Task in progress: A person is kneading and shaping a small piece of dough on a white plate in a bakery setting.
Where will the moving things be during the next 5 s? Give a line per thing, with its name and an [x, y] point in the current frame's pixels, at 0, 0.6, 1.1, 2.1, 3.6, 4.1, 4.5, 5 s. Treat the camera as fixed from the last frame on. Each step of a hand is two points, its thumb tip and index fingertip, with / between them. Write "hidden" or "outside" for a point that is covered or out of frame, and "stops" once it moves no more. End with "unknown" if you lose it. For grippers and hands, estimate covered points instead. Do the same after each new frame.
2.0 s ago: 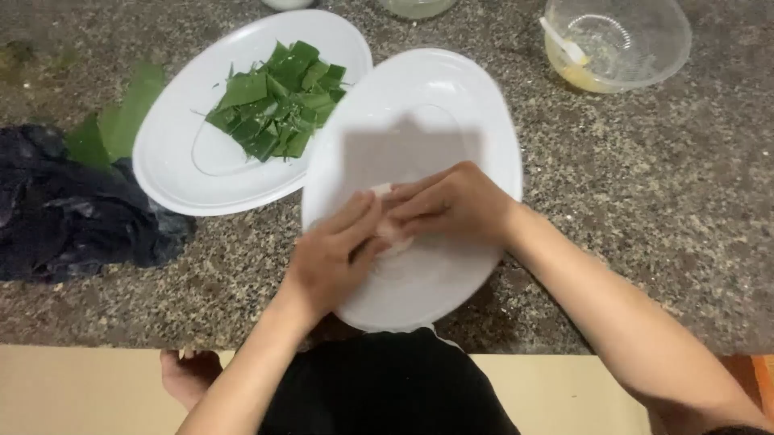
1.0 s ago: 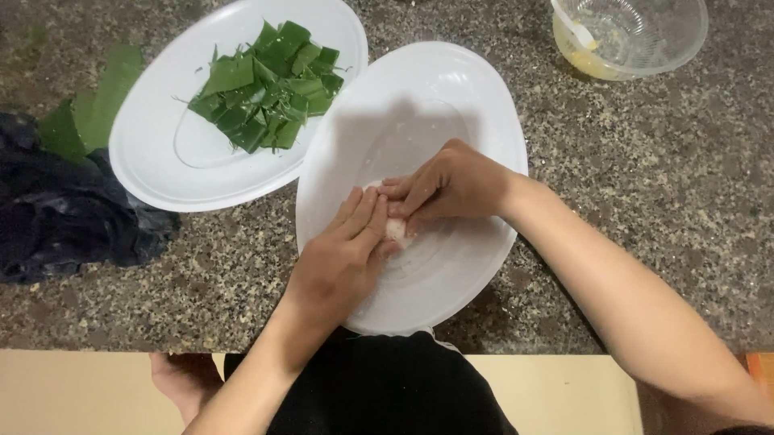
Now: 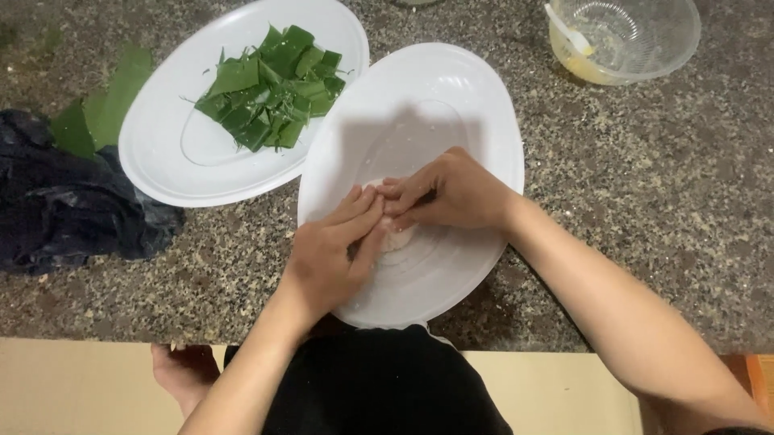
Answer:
left hand: [389, 229]/[387, 203] [387, 241]/[384, 206] [402, 241]/[385, 203] [400, 242]/[395, 208] [392, 227]/[386, 196] stops
right hand: [390, 231]/[384, 209] [397, 238]/[384, 219] [401, 236]/[385, 216] [409, 237]/[393, 209] [391, 228]/[373, 193] [394, 230]/[374, 194] [391, 227]/[373, 195] [397, 233]/[370, 200]

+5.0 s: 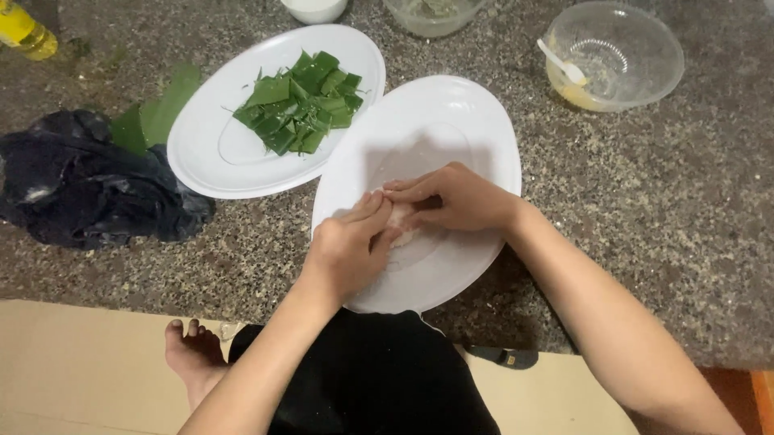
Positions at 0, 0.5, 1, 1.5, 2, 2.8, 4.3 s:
lump of white dough: [398, 217] [398, 218] [396, 221] [398, 221] [404, 217] [438, 136] [446, 138]
left hand: [397, 228]/[392, 198] [396, 218]/[394, 197] [398, 232]/[394, 202] [397, 250]/[387, 202] [396, 238]/[388, 201] [384, 149]/[392, 126] [442, 206]/[449, 172]
right hand: [399, 226]/[378, 196] [397, 220]/[378, 194] [402, 233]/[381, 199] [401, 245]/[377, 191] [403, 238]/[386, 184] [456, 125]/[433, 132] [484, 116]/[445, 126]

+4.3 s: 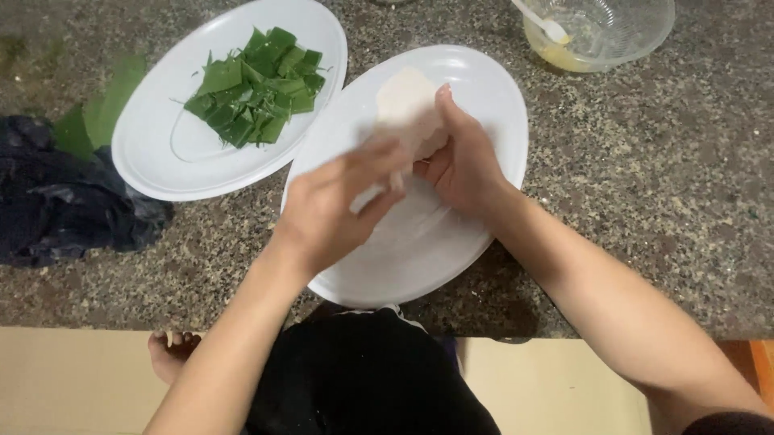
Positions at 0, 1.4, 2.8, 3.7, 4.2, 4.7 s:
lump of white dough: [409, 115] [378, 158] [380, 157] [376, 158] [379, 160] [394, 153]
left hand: [407, 191]/[409, 153] [383, 145]/[378, 119] [359, 131]/[376, 115] [375, 157]/[373, 113] [375, 151]/[372, 109] [389, 151]/[388, 111]
right hand: [446, 87]/[408, 101] [368, 158]/[374, 163] [372, 145]/[365, 153] [378, 145]/[364, 156] [386, 144]/[368, 131] [417, 104]/[371, 137]

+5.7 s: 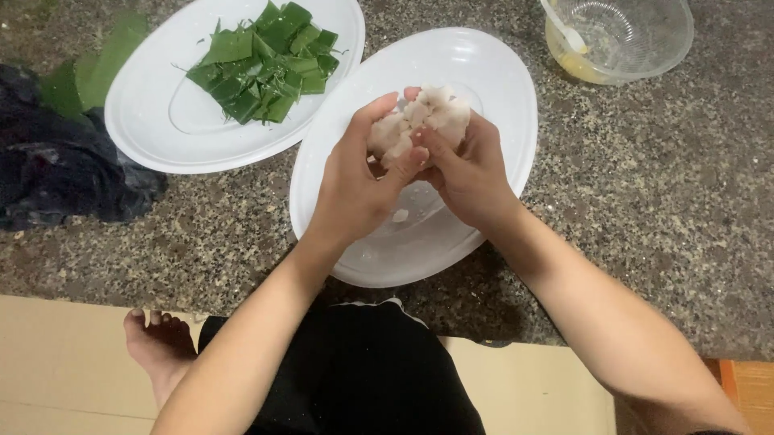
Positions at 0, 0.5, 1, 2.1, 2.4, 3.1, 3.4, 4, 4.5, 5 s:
lump of white dough: [420, 127] [415, 126] [418, 124] [405, 136] [404, 142] [436, 153] [440, 153] [446, 154] [448, 167] [460, 167]
left hand: [421, 151]/[398, 101] [413, 149]/[399, 100] [426, 167]/[400, 96] [419, 175]/[397, 90] [427, 178]/[394, 92] [433, 168]/[430, 121] [449, 165]/[444, 123] [470, 171]/[432, 90] [449, 99]/[474, 145] [460, 105]/[472, 156]
right hand: [422, 130]/[410, 102] [413, 130]/[407, 97] [421, 121]/[421, 76] [432, 120]/[401, 90] [433, 120]/[427, 65] [483, 86]/[401, 107] [468, 105]/[412, 109] [474, 92]/[413, 109] [451, 109]/[441, 129] [472, 116]/[436, 154]

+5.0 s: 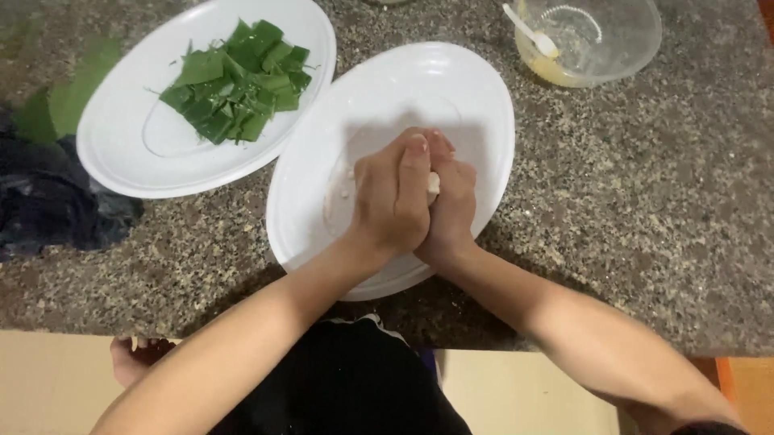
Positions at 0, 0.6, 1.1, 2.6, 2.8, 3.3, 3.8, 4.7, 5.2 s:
lump of white dough: [427, 185] [404, 163] [446, 160] [437, 160] [431, 156] [431, 160] [428, 165] [419, 193] [415, 192]
large plain white oval plate: [391, 172] [391, 172] [391, 172] [391, 172] [391, 172] [408, 174] stops
left hand: [416, 128]/[435, 175] [354, 106]/[425, 114] [385, 186]/[373, 152] [362, 250]/[384, 242] [375, 228]/[393, 219] [426, 177]/[451, 154] [460, 226]/[448, 170] [435, 271]/[428, 136] [427, 230]/[439, 154]
right hand: [439, 132]/[407, 171] [432, 124]/[407, 180] [449, 115]/[434, 139] [451, 107]/[411, 129] [459, 96]/[406, 130] [461, 110]/[412, 152] [444, 106]/[415, 159] [465, 107]/[367, 130] [442, 116]/[399, 148]

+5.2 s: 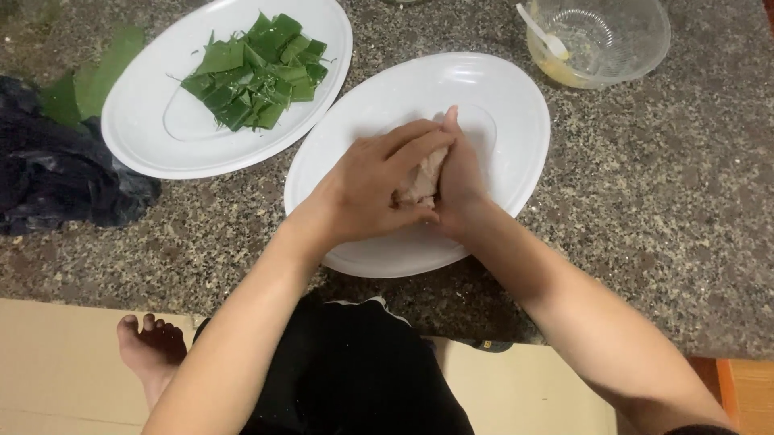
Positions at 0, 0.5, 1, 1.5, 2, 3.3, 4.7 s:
lump of white dough: [422, 175] [430, 175] [433, 174] [406, 168] [402, 162] [420, 190] [451, 147]
left hand: [433, 213]/[447, 137] [430, 194]/[457, 148] [427, 193]/[462, 144] [421, 216]/[422, 131] [403, 191]/[403, 120] [469, 226]/[455, 131] [385, 209]/[369, 150]
right hand: [451, 102]/[408, 132] [446, 111]/[414, 141] [434, 135]/[424, 142] [442, 106]/[383, 130] [411, 119]/[382, 137] [422, 113]/[394, 129] [473, 88]/[425, 125]

